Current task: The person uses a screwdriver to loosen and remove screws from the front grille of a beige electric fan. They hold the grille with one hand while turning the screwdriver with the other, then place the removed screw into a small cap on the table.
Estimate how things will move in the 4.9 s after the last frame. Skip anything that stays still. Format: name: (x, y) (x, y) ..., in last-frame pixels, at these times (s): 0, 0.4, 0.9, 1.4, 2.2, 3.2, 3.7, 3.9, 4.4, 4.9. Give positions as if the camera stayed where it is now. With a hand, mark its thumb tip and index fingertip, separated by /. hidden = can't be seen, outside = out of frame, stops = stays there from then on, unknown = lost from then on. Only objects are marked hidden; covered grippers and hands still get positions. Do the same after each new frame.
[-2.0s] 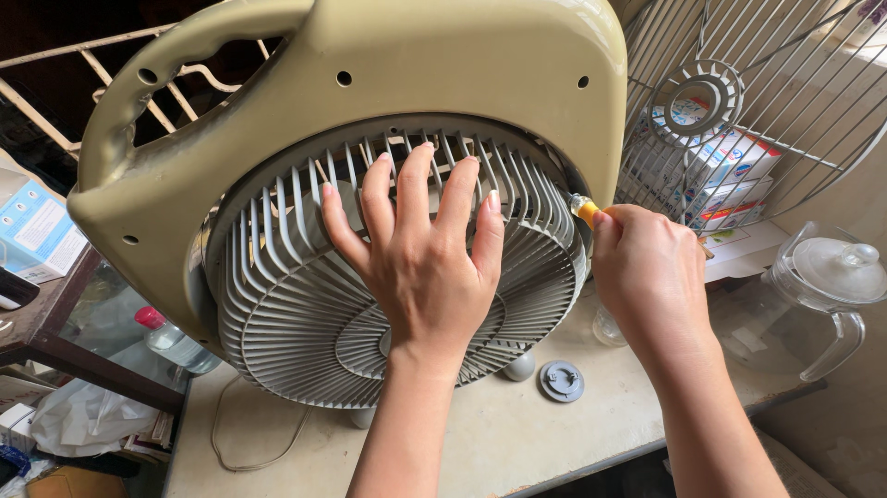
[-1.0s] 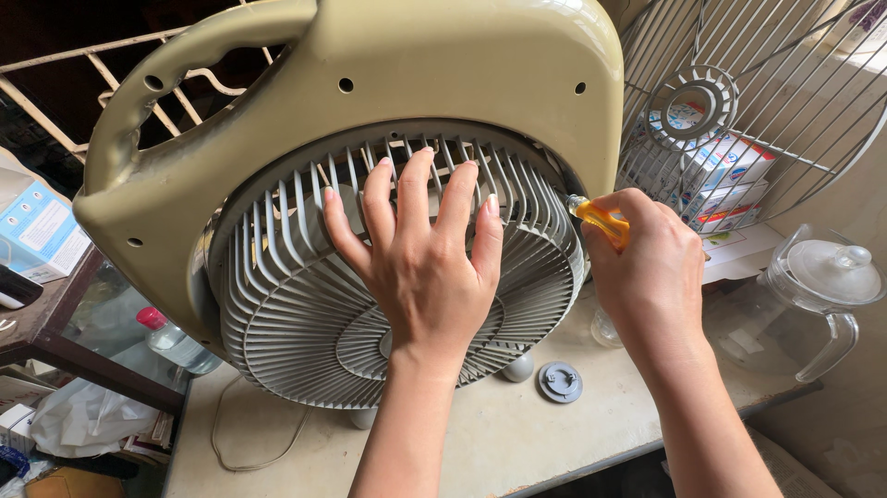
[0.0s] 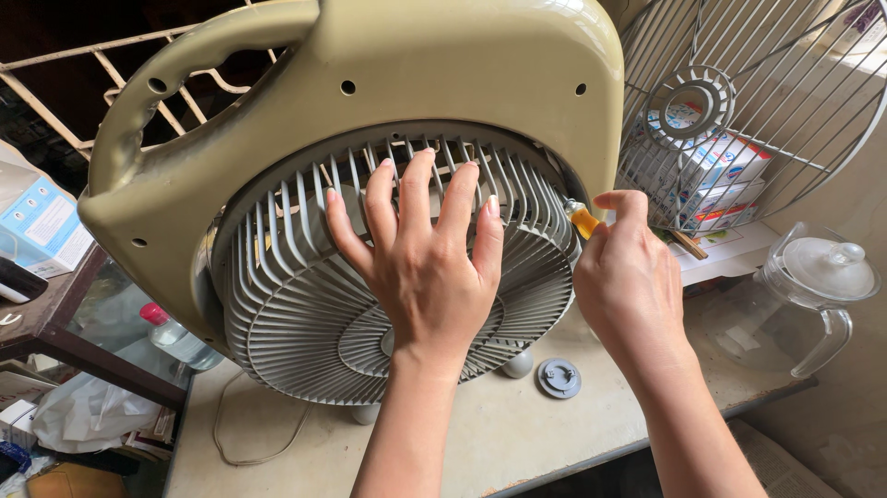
right hand: (607, 228)/(612, 204) (597, 232)/(602, 211) (595, 238)/(601, 214) (608, 214)/(602, 223) (596, 239)/(600, 209) (599, 212)/(597, 212) (598, 224)/(599, 211) (592, 235)/(599, 211) (585, 242)/(598, 216) (587, 226)/(590, 212)

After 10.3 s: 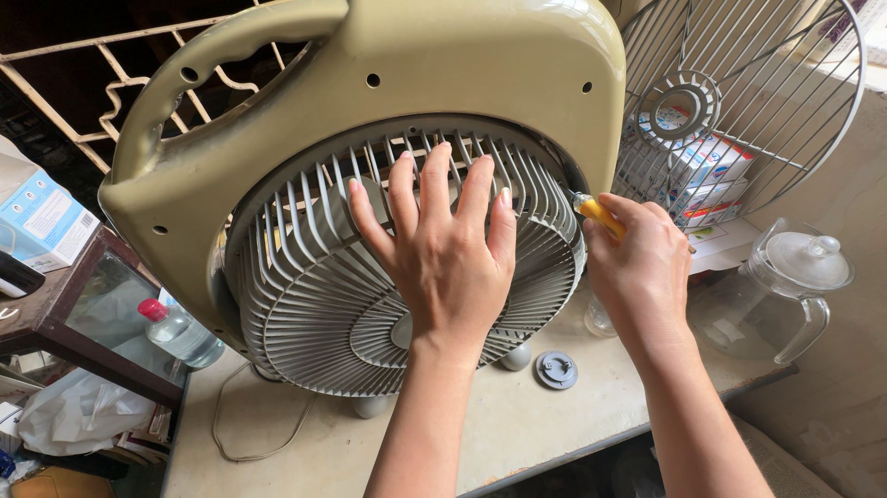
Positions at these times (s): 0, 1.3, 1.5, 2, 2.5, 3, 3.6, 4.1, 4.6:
right hand: (591, 222)/(605, 198) (611, 209)/(608, 203) (604, 212)/(612, 199) (598, 222)/(611, 200) (594, 222)/(603, 203) (604, 208)/(599, 204) (598, 218)/(606, 196) (591, 226)/(600, 196) (604, 201)/(599, 201)

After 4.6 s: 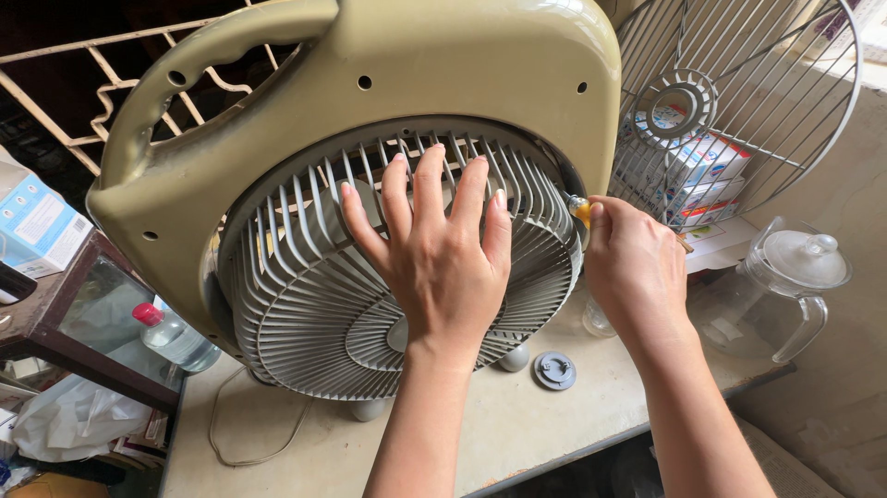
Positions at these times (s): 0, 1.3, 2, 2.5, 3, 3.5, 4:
right hand: (597, 203)/(593, 203) (588, 214)/(593, 199) (580, 211)/(592, 197) (581, 211)/(591, 199) (581, 212)/(593, 203) (588, 207)/(595, 206) (579, 211)/(589, 199)

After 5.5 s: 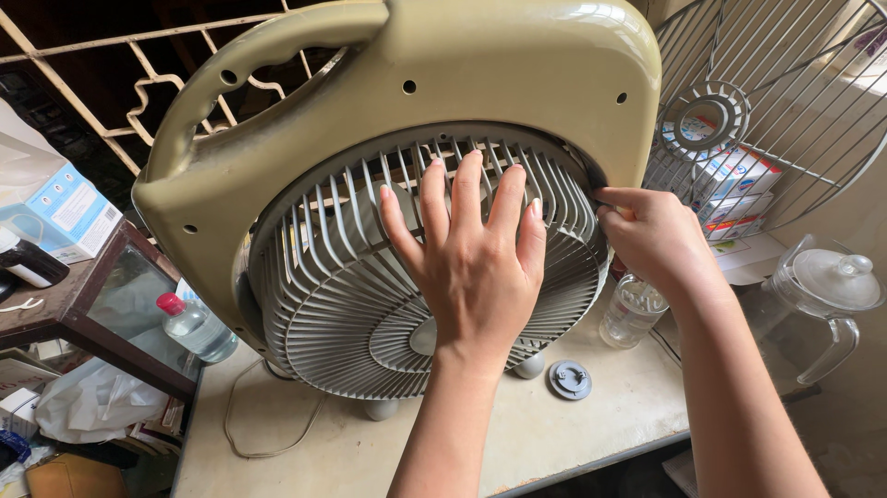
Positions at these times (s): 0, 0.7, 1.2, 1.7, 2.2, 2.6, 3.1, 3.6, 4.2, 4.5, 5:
yellow-handled screwdriver: (622, 212) (626, 214) (629, 216) (620, 216) (612, 215) (619, 220) (624, 218) (616, 213) (625, 219) (643, 221) (666, 196)
right hand: (605, 216)/(603, 197) (604, 217)/(594, 194) (603, 220)/(597, 194) (605, 210)/(603, 212) (618, 223)/(623, 200) (606, 229)/(627, 207) (610, 223)/(629, 212) (634, 213)/(631, 213) (627, 226)/(635, 213) (650, 225)/(653, 213) (687, 199)/(663, 200)

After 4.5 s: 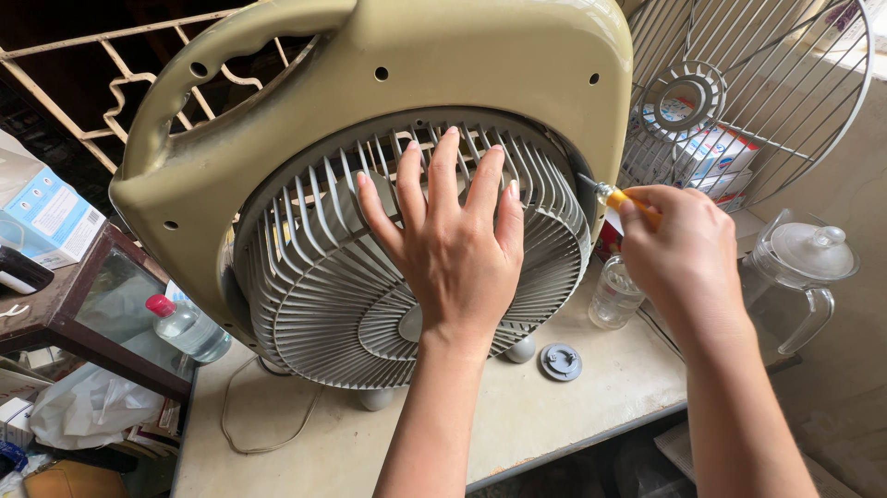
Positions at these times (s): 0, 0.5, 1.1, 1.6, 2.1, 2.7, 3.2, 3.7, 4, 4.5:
yellow-handled screwdriver: (621, 201) (642, 175) (587, 169) (532, 206) (537, 227) (536, 226) stops
left hand: (510, 185)/(494, 155) (520, 185)/(501, 152) (586, 182)/(550, 177) (558, 193)/(555, 227) (553, 198)/(548, 237) (552, 198)/(549, 241) (550, 200)/(546, 239) stops
right hand: (628, 205)/(631, 193) (662, 177)/(640, 179) (616, 176)/(588, 174) (568, 218)/(555, 212) (624, 183)/(606, 187) (588, 184)/(596, 178) (576, 178)/(587, 177) stops

